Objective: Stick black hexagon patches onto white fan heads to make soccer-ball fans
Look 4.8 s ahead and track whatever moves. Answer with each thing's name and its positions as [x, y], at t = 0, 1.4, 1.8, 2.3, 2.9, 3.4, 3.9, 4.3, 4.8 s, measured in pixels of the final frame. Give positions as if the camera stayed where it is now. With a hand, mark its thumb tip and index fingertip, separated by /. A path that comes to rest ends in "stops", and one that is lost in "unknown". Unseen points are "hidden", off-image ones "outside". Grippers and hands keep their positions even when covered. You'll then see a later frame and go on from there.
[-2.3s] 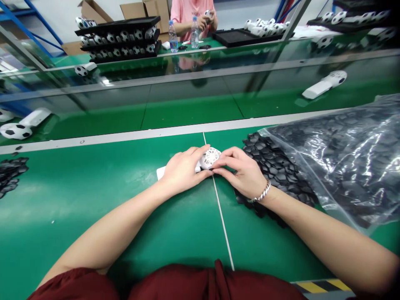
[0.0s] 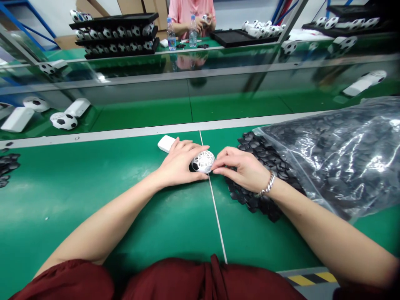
white handheld fan: [191, 156] [198, 154] [199, 153] [200, 153] [199, 153] [199, 154] stops
black hexagon patch: [211, 171] [202, 171] [199, 171] [196, 171] hidden hidden hidden hidden hidden
black hexagon patch: hidden hidden hidden hidden [216, 165] [213, 170] [209, 171] stops
left hand: [208, 179]/[210, 148] [209, 178]/[215, 153] [208, 178]/[214, 154] [204, 177]/[215, 155] [203, 179]/[215, 156] [203, 180]/[215, 157] [214, 181]/[216, 157] [210, 175]/[215, 158] [209, 177]/[216, 161]
right hand: [215, 169]/[212, 170] [229, 172]/[228, 171] [229, 169]/[226, 169] [229, 177]/[228, 179] [221, 166]/[215, 165] [214, 171]/[216, 170] [214, 169]/[209, 172] [214, 169]/[210, 173] [211, 172]/[217, 171]

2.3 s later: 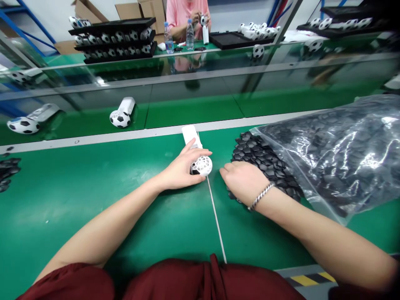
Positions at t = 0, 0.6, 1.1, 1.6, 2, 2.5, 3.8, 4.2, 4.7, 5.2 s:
white handheld fan: [198, 153] [197, 153] [198, 154] [198, 154] [198, 154] [200, 154] [207, 154] [209, 156] stops
black hexagon patch: hidden [214, 165] [211, 170] [207, 171] [207, 171] [207, 172] hidden hidden hidden hidden
black hexagon patch: hidden hidden hidden hidden hidden hidden hidden hidden [216, 159] [209, 166]
left hand: [202, 177]/[212, 155] [201, 179]/[213, 156] [201, 179]/[212, 157] [212, 180]/[214, 157] [208, 175]/[213, 158] [208, 176]/[214, 161] [203, 176]/[210, 156] [199, 177]/[210, 158] [206, 177]/[208, 157] [202, 177]/[208, 160]
right hand: [228, 177]/[226, 179] [218, 165]/[213, 165] [212, 170]/[214, 169] [212, 168]/[207, 172] [212, 168]/[207, 172] [209, 172]/[215, 171] [238, 173]/[232, 176] [235, 178]/[228, 178] [218, 163]/[213, 161] [213, 168]/[207, 166]

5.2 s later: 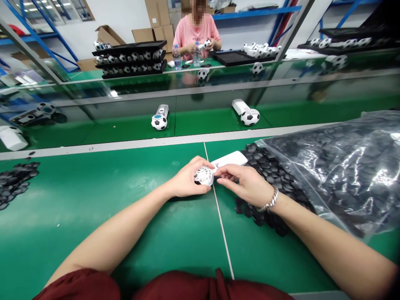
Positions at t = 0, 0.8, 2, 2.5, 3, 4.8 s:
white handheld fan: [216, 169] [216, 168] [164, 114] [159, 122] [242, 110] [242, 110]
white handheld fan with black patches: [12, 137] [12, 137] [12, 137] [12, 137] [12, 137] [127, 120]
left hand: [209, 188]/[215, 171] [215, 187]/[216, 170] [163, 131]/[157, 120] [161, 127]/[148, 122] [164, 133]/[160, 143] [129, 126]/[125, 123]

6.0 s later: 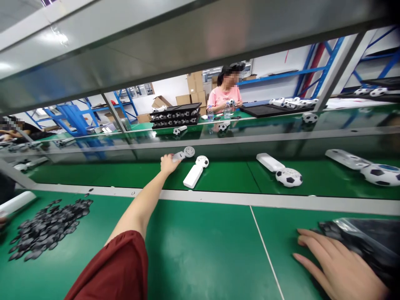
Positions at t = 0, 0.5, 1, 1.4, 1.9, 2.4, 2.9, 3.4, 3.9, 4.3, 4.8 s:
white handheld fan: [182, 155] [190, 156] [229, 229] outside outside outside outside outside outside outside outside
black hexagon patch: hidden hidden hidden hidden [299, 257] [283, 293] [279, 290] [277, 285] [271, 286] [262, 279] [255, 272]
black hexagon patch: hidden hidden hidden hidden hidden hidden hidden hidden [324, 275] [314, 279] [299, 286]
left hand: [177, 159]/[172, 155] [184, 162]/[178, 160] [186, 217]/[176, 215] [219, 280]/[209, 249] [269, 287]/[262, 235] outside/[265, 236] [284, 298]/[265, 238] [281, 294]/[267, 241] [255, 276]/[268, 247] [247, 264]/[276, 247] [245, 257]/[274, 245]
right hand: [295, 259]/[297, 245] [294, 251]/[295, 241] [317, 256]/[310, 249] [317, 279]/[313, 278] [314, 271]/[299, 264] [292, 295]/[291, 295] [286, 291]/[291, 294] [282, 291]/[280, 255] [332, 279]/[337, 288] [327, 298]/outside [305, 288]/[301, 286]

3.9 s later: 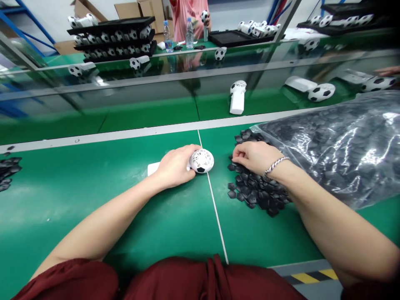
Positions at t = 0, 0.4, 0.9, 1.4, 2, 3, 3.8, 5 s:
white handheld fan: [188, 164] [188, 158] [188, 156] [187, 157] [188, 158] [187, 158] [187, 156] [190, 157]
black hexagon patch: [201, 170] [195, 168] [192, 166] [191, 168] [192, 167] [191, 167] [190, 166] [192, 168]
black hexagon patch: [233, 157] [225, 159] [213, 162] [207, 167] [206, 168] [206, 168] [205, 167] [206, 171]
left hand: [192, 168]/[202, 150] [187, 164]/[207, 149] [186, 160]/[206, 148] [202, 176]/[206, 148] [210, 174]/[206, 150] [209, 173]/[206, 151] [207, 172]/[203, 149] [209, 177]/[209, 154]
right hand: [236, 158]/[237, 161] [230, 167]/[231, 170] [216, 162]/[215, 162] [210, 167]/[211, 168] [210, 168]/[212, 170] [208, 167]/[211, 168] [207, 166]/[212, 164] [238, 147]/[238, 149]

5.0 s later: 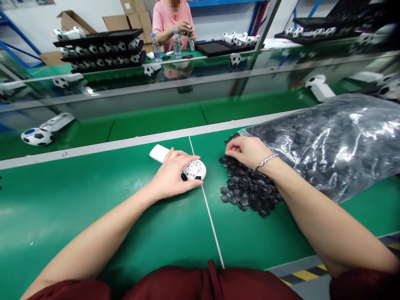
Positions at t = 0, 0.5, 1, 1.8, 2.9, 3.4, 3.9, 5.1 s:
white handheld fan: [182, 164] [187, 162] [189, 160] [191, 160] [193, 158] [200, 164] [202, 164] [198, 164]
black hexagon patch: [198, 178] [190, 180] [187, 180] [187, 179] hidden hidden hidden hidden
black hexagon patch: hidden [220, 159] [213, 159] [198, 179] [196, 178] [184, 180] hidden hidden
black hexagon patch: hidden hidden hidden hidden [212, 160] [202, 170] [197, 176] [197, 175]
left hand: [201, 183]/[200, 160] [199, 186]/[205, 161] [198, 186]/[202, 162] [203, 185]/[204, 164] [205, 184]/[198, 162] [191, 184]/[202, 164] [199, 181]/[202, 163] [195, 188]/[197, 159]
right hand: [228, 151]/[228, 153] [221, 161]/[222, 162] [216, 158]/[212, 158] [201, 177]/[200, 181] [213, 162]/[211, 160] [205, 172]/[204, 173] [199, 175]/[202, 177] [207, 159]/[209, 161]

